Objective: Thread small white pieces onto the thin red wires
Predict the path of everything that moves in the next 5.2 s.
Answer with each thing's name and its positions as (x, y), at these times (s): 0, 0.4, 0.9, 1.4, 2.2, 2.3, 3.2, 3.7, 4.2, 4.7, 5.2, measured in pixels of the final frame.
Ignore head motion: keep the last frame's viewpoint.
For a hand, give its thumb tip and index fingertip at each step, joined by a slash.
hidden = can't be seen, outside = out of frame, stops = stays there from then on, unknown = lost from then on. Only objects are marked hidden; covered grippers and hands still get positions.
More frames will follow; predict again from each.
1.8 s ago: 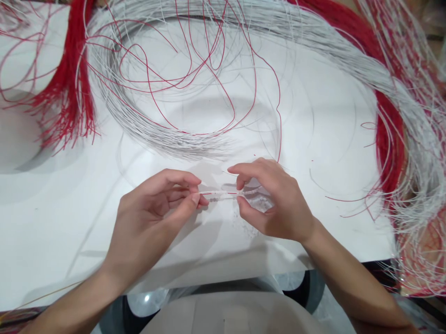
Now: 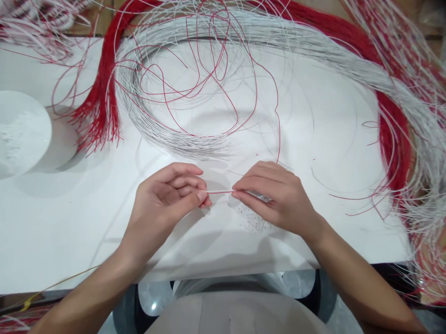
thin red and white wire pair: (221, 192) (223, 189) (235, 199) hidden hidden hidden hidden hidden hidden hidden hidden
left hand: (207, 193)/(202, 176) (207, 197)/(205, 181) (225, 204)/(235, 206) unknown
right hand: (237, 195)/(236, 197) (242, 191)/(240, 195) (241, 203)/(239, 204) unknown

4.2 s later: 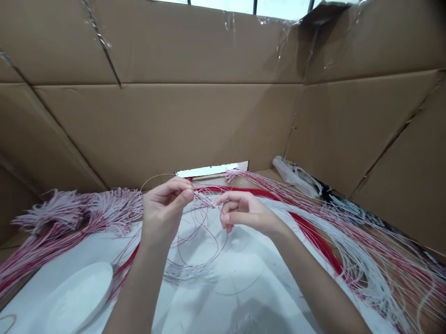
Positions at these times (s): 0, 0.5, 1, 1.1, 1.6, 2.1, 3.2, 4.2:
thin red and white wire pair: (207, 200) (217, 212) (214, 201) (214, 199) (207, 194) (202, 194) (216, 193) (214, 195)
left hand: (197, 191)/(193, 194) (217, 219)/(220, 210) (198, 204)/(200, 205) (196, 207)/(199, 208) (186, 198)/(189, 192) (175, 194)/(178, 181) (202, 206)/(200, 212) (196, 206)/(191, 214)
right hand: (220, 218)/(214, 208) (223, 214)/(219, 211) (229, 204)/(229, 209) (231, 201)/(229, 200) (237, 208)/(224, 184) (226, 201)/(224, 209) (233, 186)/(230, 191) (233, 189)/(231, 192)

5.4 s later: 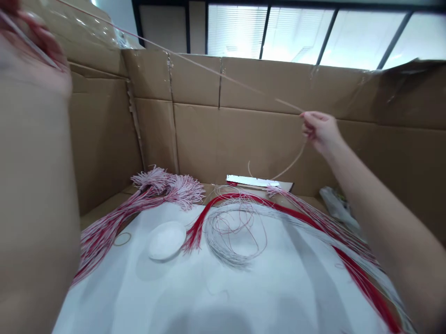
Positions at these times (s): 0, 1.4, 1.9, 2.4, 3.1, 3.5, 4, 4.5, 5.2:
thin red and white wire pair: (223, 76) (426, 276) (393, 263) hidden hidden hidden hidden hidden hidden
thin red wire: hidden hidden hidden hidden (251, 213) (248, 186) (245, 185) (240, 189) (228, 197)

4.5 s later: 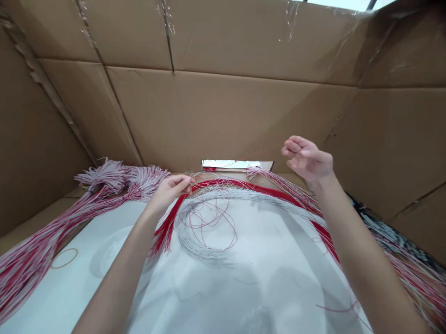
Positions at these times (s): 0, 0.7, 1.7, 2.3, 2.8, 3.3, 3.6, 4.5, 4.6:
thin red wire: (202, 183) (194, 192) (211, 199) (210, 198) (223, 194) (242, 194) (246, 192) (243, 198) (244, 197)
thin white wire: hidden (256, 189) (232, 146) (300, 81) (283, 114) (260, 148) (259, 152) (253, 184) (251, 185)
left hand: (194, 180)/(193, 186) (187, 186)/(186, 186) (217, 191)/(213, 166) (222, 188)/(221, 182) (240, 180)/(235, 169) (260, 161)/(262, 168) (261, 166)/(264, 169) (252, 183)/(257, 186) (254, 184)/(257, 189)
right hand: (297, 150)/(290, 141) (256, 191)/(253, 192) (236, 135)/(229, 135) (316, 75)/(308, 73) (292, 111)/(285, 110) (261, 139)/(257, 139) (257, 141)/(252, 139) (277, 189)/(274, 173) (257, 187)/(251, 182)

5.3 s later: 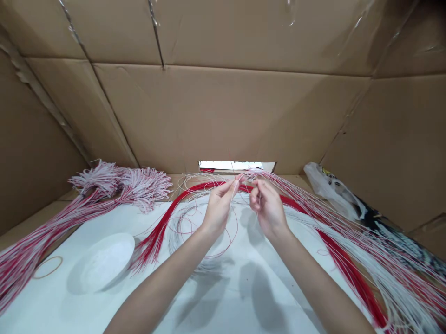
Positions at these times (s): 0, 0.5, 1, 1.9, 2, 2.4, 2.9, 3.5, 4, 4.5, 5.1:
thin red wire: (238, 184) (241, 185) (219, 192) (253, 191) (253, 195) (248, 200) (250, 194) (265, 244) (278, 243) (278, 245) (275, 248)
thin white wire: (245, 185) (242, 189) (221, 198) (263, 184) (256, 186) (248, 193) (247, 195) (265, 244) (288, 295) (281, 289) (273, 279)
small white plastic piece: hidden hidden hidden hidden hidden hidden hidden hidden hidden outside (240, 328)
left hand: (241, 182)/(245, 177) (242, 187)/(246, 188) (220, 173)/(222, 188) (251, 193)/(253, 186) (251, 194)/(255, 196) (253, 195)/(253, 215) (248, 192)/(254, 197) (264, 247)/(270, 249) outside outside outside/(241, 327)
right hand: (255, 180)/(251, 186) (240, 189)/(239, 205) (227, 205)/(224, 207) (260, 186)/(257, 203) (253, 194)/(259, 215) (247, 205)/(266, 223) (253, 195)/(247, 201) (270, 246)/(264, 246) (276, 290)/(271, 290) (267, 311)/(265, 318) outside

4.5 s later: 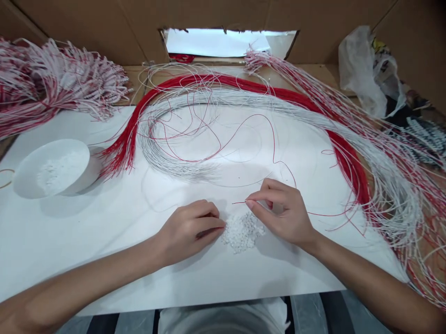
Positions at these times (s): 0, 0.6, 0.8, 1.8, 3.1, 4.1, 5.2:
thin red wire: (273, 139) (269, 144) (269, 145) (269, 147) (267, 149) stops
thin white wire: (268, 183) (261, 175) (260, 174) (260, 177) (258, 179) stops
small white plastic piece: (226, 225) (220, 215) (220, 217) stops
left hand: (220, 228)/(226, 229) (219, 221)/(221, 214) (218, 221)/(221, 215) (220, 225)/(222, 222) (222, 222)/(216, 219) (221, 223)/(218, 222) (221, 225)/(222, 221)
right hand: (250, 202)/(247, 206) (242, 218)/(238, 222) (241, 220)/(237, 223) (241, 221)/(239, 225) (238, 217)/(237, 226) stops

